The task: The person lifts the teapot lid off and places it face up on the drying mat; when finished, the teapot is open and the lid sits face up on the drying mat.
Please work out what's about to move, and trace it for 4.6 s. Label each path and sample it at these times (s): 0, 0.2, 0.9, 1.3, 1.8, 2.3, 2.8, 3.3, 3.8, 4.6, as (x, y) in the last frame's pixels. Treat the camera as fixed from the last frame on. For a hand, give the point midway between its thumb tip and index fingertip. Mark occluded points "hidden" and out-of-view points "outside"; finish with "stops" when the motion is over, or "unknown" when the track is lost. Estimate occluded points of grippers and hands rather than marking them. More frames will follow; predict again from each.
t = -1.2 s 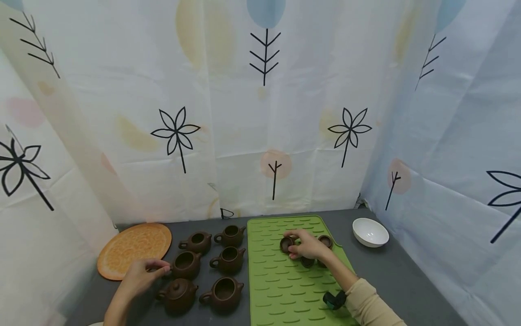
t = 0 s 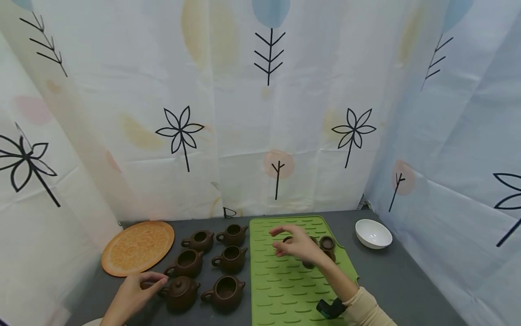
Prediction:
small brown clay teapot lid: (179, 286) (179, 286) (179, 286) (179, 286) (177, 287) (180, 283) (213, 268) (256, 252) (281, 252) (291, 260)
right hand: (270, 241) (258, 244) (206, 266) (179, 284) (173, 288) (178, 284) (212, 269) (255, 248) (279, 250) (288, 261)

